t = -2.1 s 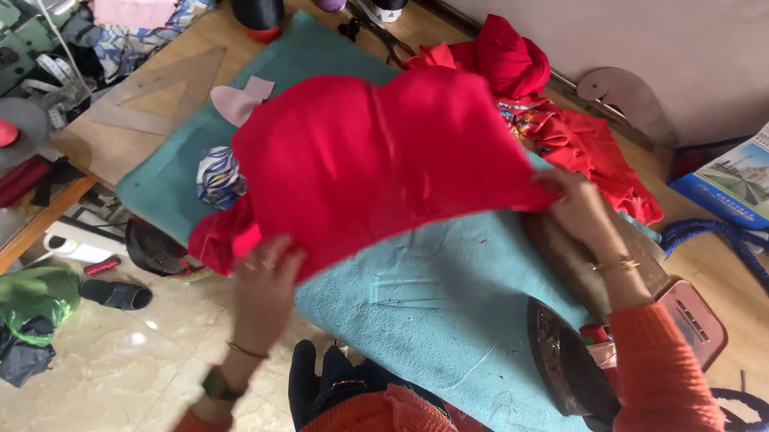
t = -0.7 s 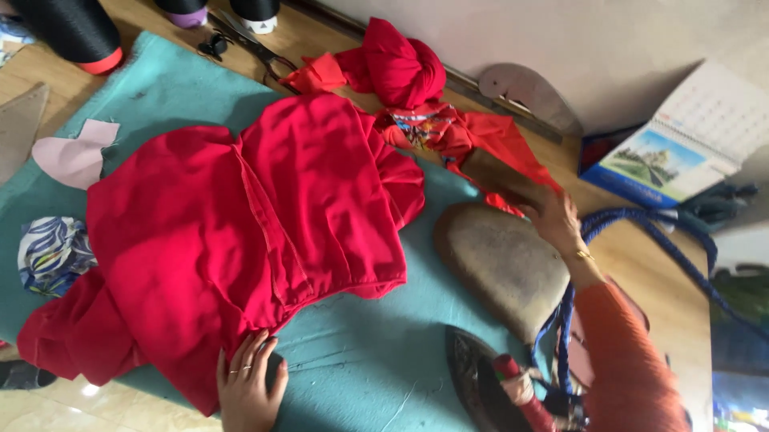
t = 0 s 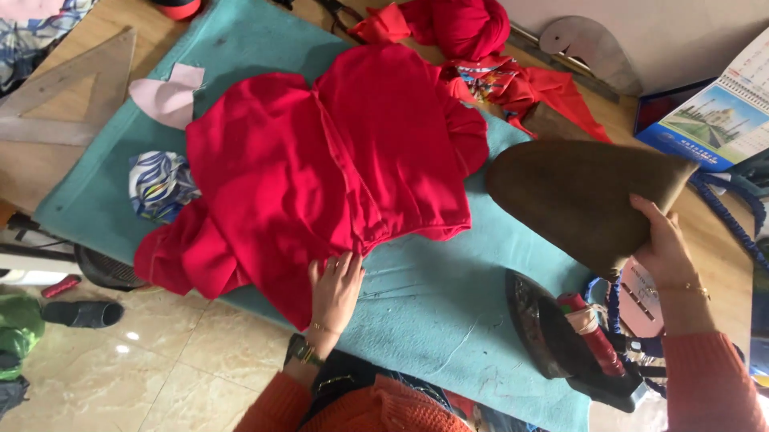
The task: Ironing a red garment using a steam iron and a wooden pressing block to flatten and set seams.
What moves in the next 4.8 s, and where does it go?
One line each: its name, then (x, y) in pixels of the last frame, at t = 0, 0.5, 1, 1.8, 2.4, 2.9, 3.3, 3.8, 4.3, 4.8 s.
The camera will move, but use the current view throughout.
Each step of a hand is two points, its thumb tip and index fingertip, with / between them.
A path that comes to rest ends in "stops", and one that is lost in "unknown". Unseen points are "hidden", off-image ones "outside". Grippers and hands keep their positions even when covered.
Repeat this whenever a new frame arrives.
red garment: (318, 180) (319, 178) (321, 183) (349, 213) (359, 213) (354, 209) (348, 212) (354, 211) (350, 204) (350, 204)
brown rounded pressing pad: (589, 198) (479, 317) (426, 305) (470, 328) stops
left hand: (361, 271)/(358, 260) (355, 245)/(354, 246) (367, 278)/(365, 270) (405, 389)/(404, 387) (414, 290)/(434, 283) (396, 272)/(403, 252) (365, 222)/(356, 211) (362, 270)/(361, 232) (386, 275)/(395, 242) (439, 332)/(445, 296)
right hand: (630, 199)/(637, 196) (539, 332)/(548, 321) (476, 307)/(485, 329) (509, 254)/(504, 260) (453, 337)/(463, 307) (452, 337)/(452, 314) (448, 336)/(453, 312) (446, 338)/(456, 310) (440, 338)/(450, 301) (561, 319)/(595, 298)

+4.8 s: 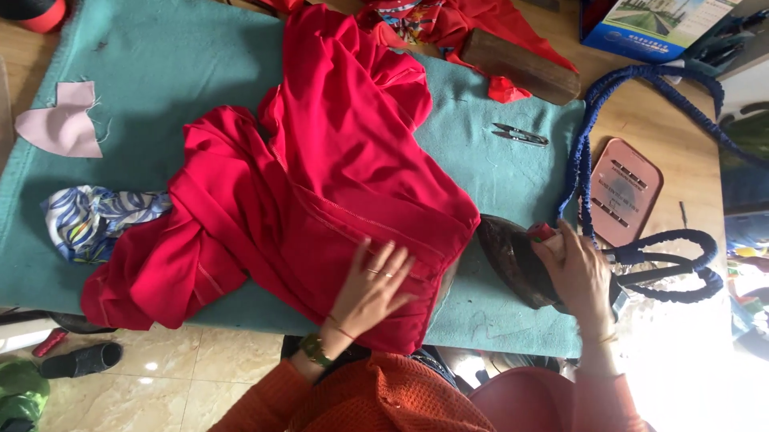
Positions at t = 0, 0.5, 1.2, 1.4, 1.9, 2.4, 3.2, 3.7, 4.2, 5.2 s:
steam iron with blue hose: (543, 266) (528, 295) (416, 270) (389, 262) (362, 251) (380, 254) (351, 234) (431, 276) (392, 244) hidden
left hand: (414, 294)/(412, 258) (398, 280)/(387, 242) (361, 261)/(350, 233) (344, 242)/(335, 212) (299, 223)/(307, 206) (306, 195)/(305, 201) (271, 192)/(270, 180) (298, 230)/(300, 214) (304, 185)/(314, 174) (499, 91)/(512, 53)
right hand: (532, 249)/(562, 220) (539, 283)/(534, 251) (422, 273)/(433, 233) (399, 264)/(410, 221) (366, 246)/(380, 206) (378, 244)/(395, 214) (328, 217)/(348, 193) (423, 271)/(444, 247) (368, 244)/(390, 210) unknown

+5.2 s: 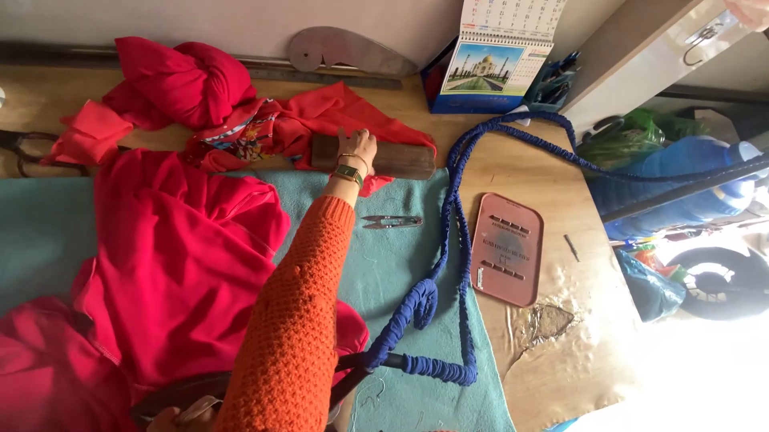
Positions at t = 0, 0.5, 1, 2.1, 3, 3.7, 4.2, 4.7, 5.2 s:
wooden pressing block: (374, 157) (323, 131) outside outside outside outside stops
steam iron with blue hose: hidden (242, 403) outside (456, 386) (448, 371) (448, 371) (448, 371) (446, 373) outside
left hand: (372, 175)/(372, 138) (321, 154)/(309, 110) outside outside/(285, 399) outside outside outside (307, 406)/(297, 379) (326, 395)/(307, 368)

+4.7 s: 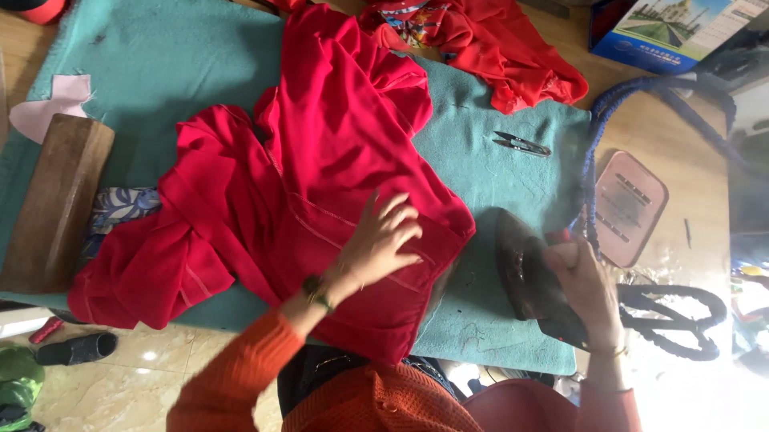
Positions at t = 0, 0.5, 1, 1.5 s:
steam iron with blue hose: (547, 278) (489, 334) (453, 338) (442, 319)
right hand: (550, 255)/(577, 231) (502, 337)/(509, 303) (446, 339)/(462, 306) (438, 319)/(458, 290)

